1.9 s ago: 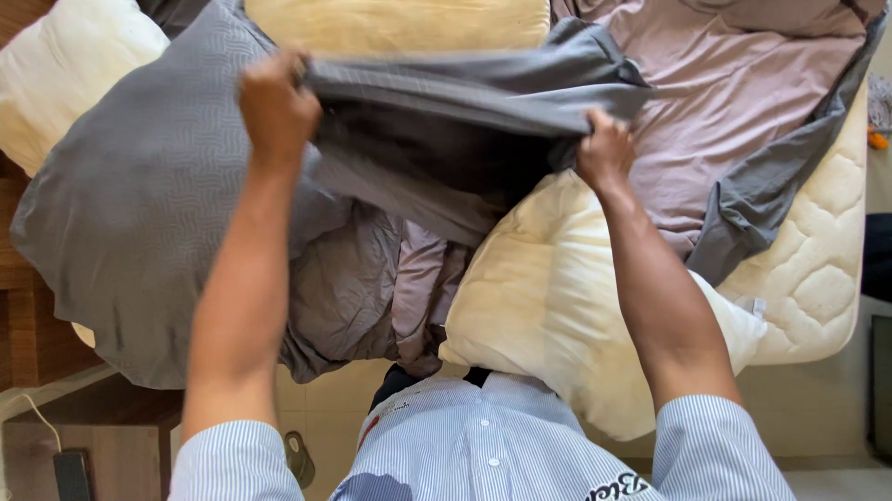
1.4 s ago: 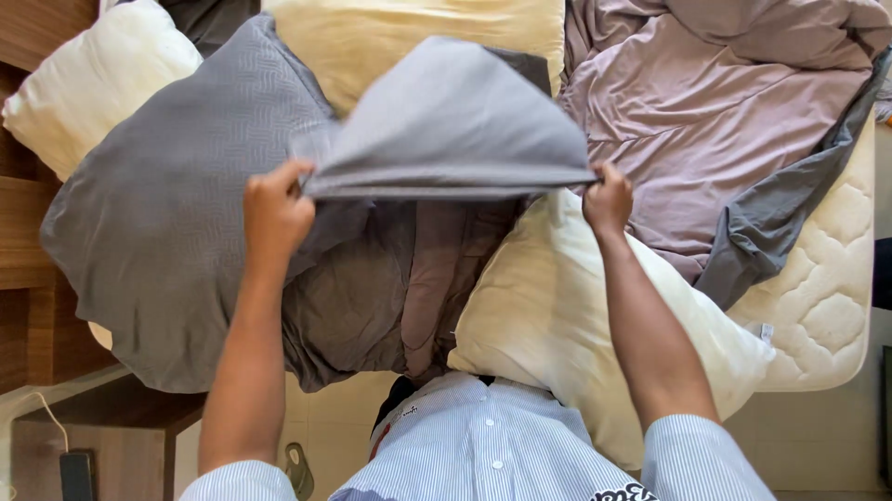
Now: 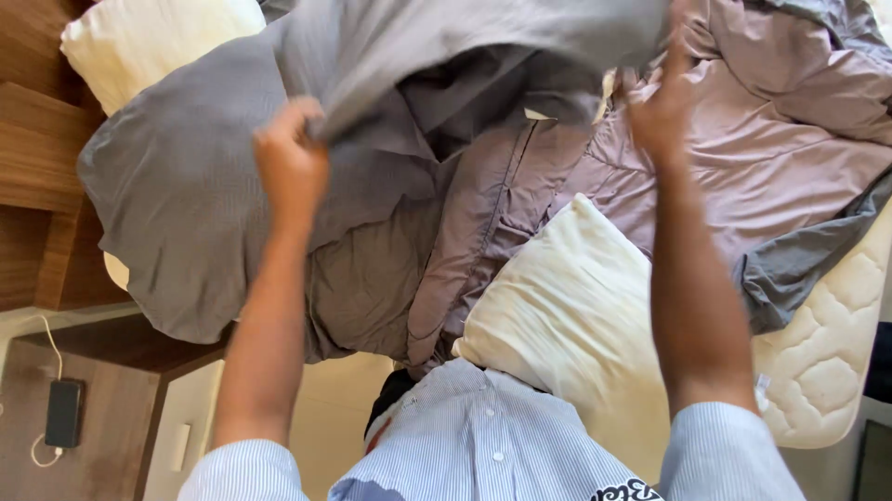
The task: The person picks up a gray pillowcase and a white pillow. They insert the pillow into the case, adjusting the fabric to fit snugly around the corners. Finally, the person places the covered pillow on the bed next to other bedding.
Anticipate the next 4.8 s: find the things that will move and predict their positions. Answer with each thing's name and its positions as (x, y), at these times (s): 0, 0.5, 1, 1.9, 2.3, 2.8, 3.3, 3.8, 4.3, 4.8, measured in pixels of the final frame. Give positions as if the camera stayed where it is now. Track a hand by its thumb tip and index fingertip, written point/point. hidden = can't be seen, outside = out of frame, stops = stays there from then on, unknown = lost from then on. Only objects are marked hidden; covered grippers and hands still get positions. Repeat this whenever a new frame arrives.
gray pillowcase: (467, 56) (449, 81) (464, 105) (466, 119) (459, 134) (462, 152) (462, 167) (468, 191) (456, 169) (458, 159)
white pillow: (585, 320) (603, 330) (596, 289) (590, 296) (577, 295) (595, 257) (590, 259) (588, 245) (585, 246) (566, 250)
left hand: (303, 133)/(319, 110) (404, 189)/(398, 179) (445, 213)/(446, 195) (419, 279)/(426, 262) (432, 273)/(435, 256) (466, 309)/(474, 291) (464, 299)/(480, 282) (538, 357)/(563, 342) (495, 207)/(482, 189) (502, 222)/(507, 206)
right hand: (618, 71)/(678, 21) (538, 279)/(548, 257) (514, 217)/(505, 203) (513, 291)/(511, 263) (517, 262)/(523, 266) (549, 204)/(544, 202) (553, 251)/(561, 234) (546, 254)/(553, 243) (540, 254)/(545, 246) (573, 264)/(599, 231)

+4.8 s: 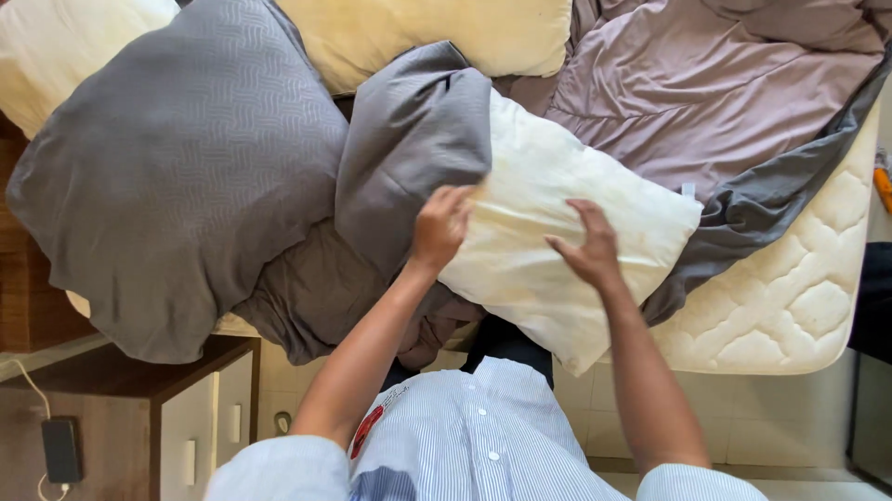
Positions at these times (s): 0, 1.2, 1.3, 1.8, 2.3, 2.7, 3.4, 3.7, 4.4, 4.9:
gray pillowcase: (414, 146) (505, 148) (507, 148) (491, 139) (506, 161) (492, 171) (497, 163) (517, 164) (610, 102) (577, 122)
white pillow: (537, 225) (557, 256) (558, 257) (554, 261) (544, 268) (528, 271) (535, 267) (546, 261) (583, 218) (559, 237)
left hand: (468, 205)/(471, 188) (513, 235)/(511, 236) (514, 237)/(511, 236) (509, 199)/(516, 194) (489, 239)/(486, 224) (451, 269)/(434, 245) (456, 240)/(454, 239) (452, 235)/(452, 228) (518, 162)/(513, 164) (518, 217)/(525, 188)
right hand: (547, 238)/(569, 202) (588, 257)/(631, 220) (591, 244)/(649, 210) (552, 267)/(548, 257) (594, 217)/(624, 179) (609, 227)/(599, 220) (589, 238)/(586, 231) (654, 262)/(652, 257) (620, 240)/(644, 192) (576, 239)/(564, 236)

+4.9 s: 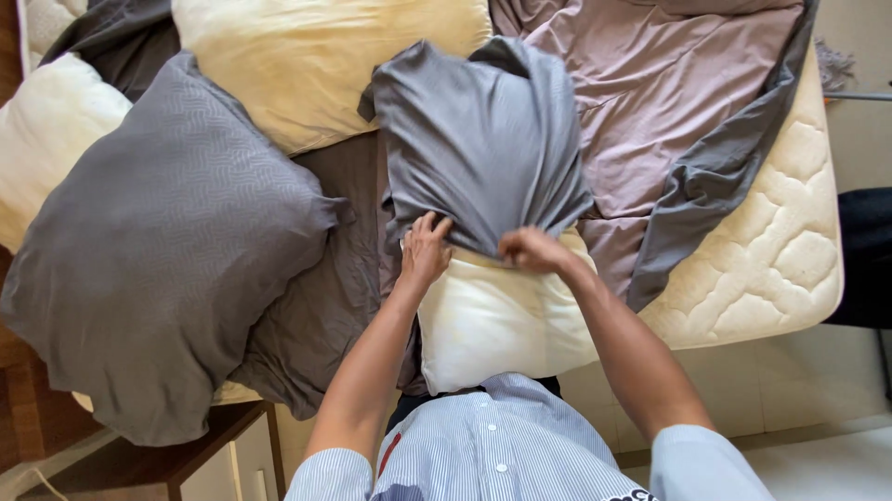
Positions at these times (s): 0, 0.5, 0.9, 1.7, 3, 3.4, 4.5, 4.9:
gray pillowcase: (481, 146) (485, 161) (469, 169) (500, 110) (462, 91) (417, 187) (418, 205) (410, 226)
white pillow: (495, 257) (498, 255) (488, 258) (544, 261) (479, 236) (447, 269) (432, 252) (424, 267)
left hand: (449, 249)/(448, 220) (441, 277)/(437, 274) (417, 248)/(394, 243) (624, 203)/(606, 196) (404, 229)/(401, 228) (374, 275)/(364, 253) (408, 299)/(400, 270) (375, 324)/(378, 321)
right hand: (514, 255)/(502, 254) (535, 247)/(524, 239) (534, 273)/(549, 232) (597, 277)/(587, 256) (532, 173)/(524, 170) (440, 361)/(428, 361) (468, 276)/(459, 248) (478, 283)/(469, 282)

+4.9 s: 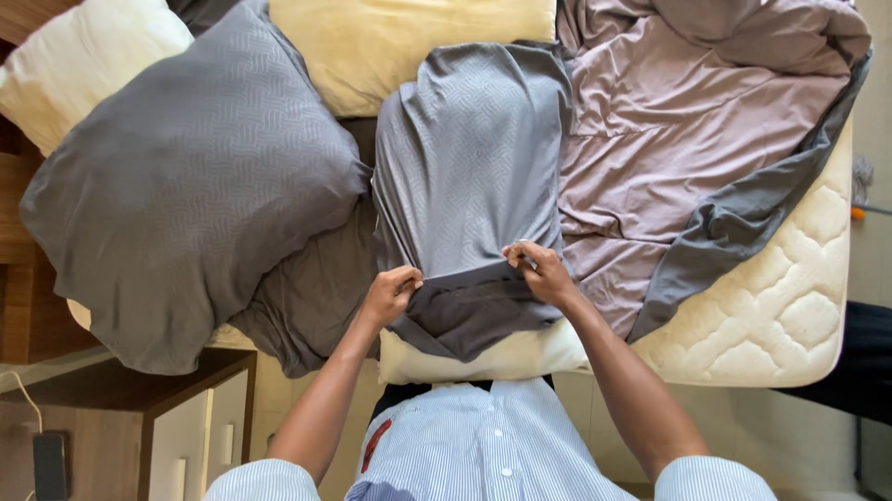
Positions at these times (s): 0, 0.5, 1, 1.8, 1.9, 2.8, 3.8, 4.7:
gray pillowcase: (470, 195) (468, 197) (466, 187) (438, 173) (437, 174) (414, 150) (370, 171) (418, 125)
white pillow: (474, 237) (473, 232) (469, 221) (445, 236) (440, 236) (413, 235) (344, 206) (391, 213)
left hand: (414, 283)/(417, 281) (422, 300)/(424, 299) (416, 248)/(399, 245) (453, 200)/(450, 190) (442, 195)/(437, 186) (379, 184)/(368, 175) (340, 308)/(334, 312) (400, 155)/(390, 150)
right hand: (523, 263)/(517, 260) (507, 272)/(502, 273) (523, 246)/(541, 226) (441, 254)/(445, 243) (463, 219)/(465, 208) (418, 216)/(402, 189) (423, 297)/(413, 297) (460, 191)/(457, 184)

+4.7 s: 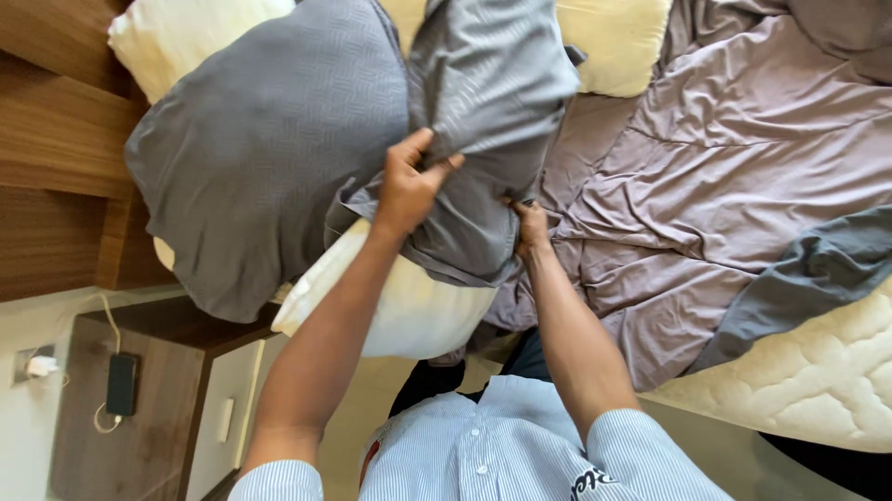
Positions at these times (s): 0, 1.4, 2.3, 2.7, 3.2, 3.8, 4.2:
gray pillowcase: (481, 132) (507, 157) (524, 156) (535, 145) (556, 154) (522, 177) (502, 175)
white pillow: (439, 216) (494, 204) (505, 202) (519, 189) (536, 188) (505, 216) (483, 222)
left hand: (463, 162)/(454, 156) (441, 276)/(448, 277) (502, 283)/(505, 267) (568, 228)/(577, 206) (596, 202)/(605, 175) (450, 245)/(452, 241) (407, 251)/(395, 246)
right hand: (509, 203)/(506, 194) (507, 308)/(510, 306) (578, 245)/(581, 235) (611, 209)/(610, 214) (579, 289)/(575, 290) (558, 237)/(561, 227) (508, 278)/(514, 274)

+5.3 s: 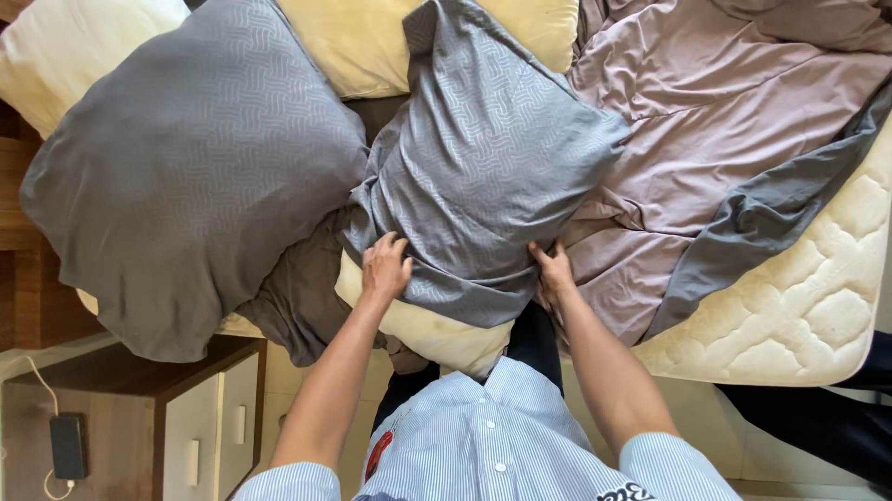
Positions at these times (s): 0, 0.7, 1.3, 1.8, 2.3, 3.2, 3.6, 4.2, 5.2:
gray pillowcase: (474, 174) (541, 121) (448, 107) (440, 142) (440, 143) (404, 153) (484, 168) (507, 172) (507, 189)
white pillow: (457, 216) (511, 202) (393, 168) (392, 166) (398, 172) (387, 171) (485, 189) (511, 187) (510, 200)
left hand: (409, 261)/(401, 242) (456, 254)/(437, 208) (355, 226)/(344, 206) (363, 210)/(345, 206) (381, 249)/(372, 250) (288, 251)/(264, 240) (393, 303)/(383, 293) (507, 318)/(509, 292) (472, 321)/(465, 312)
right hand: (531, 243)/(544, 228) (458, 193)/(466, 164) (434, 217)/(439, 184) (379, 303)/(364, 298) (438, 253)/(436, 239) (439, 232)/(453, 230) (572, 220)/(580, 199) (577, 280)/(582, 261) (581, 285)/(571, 264)

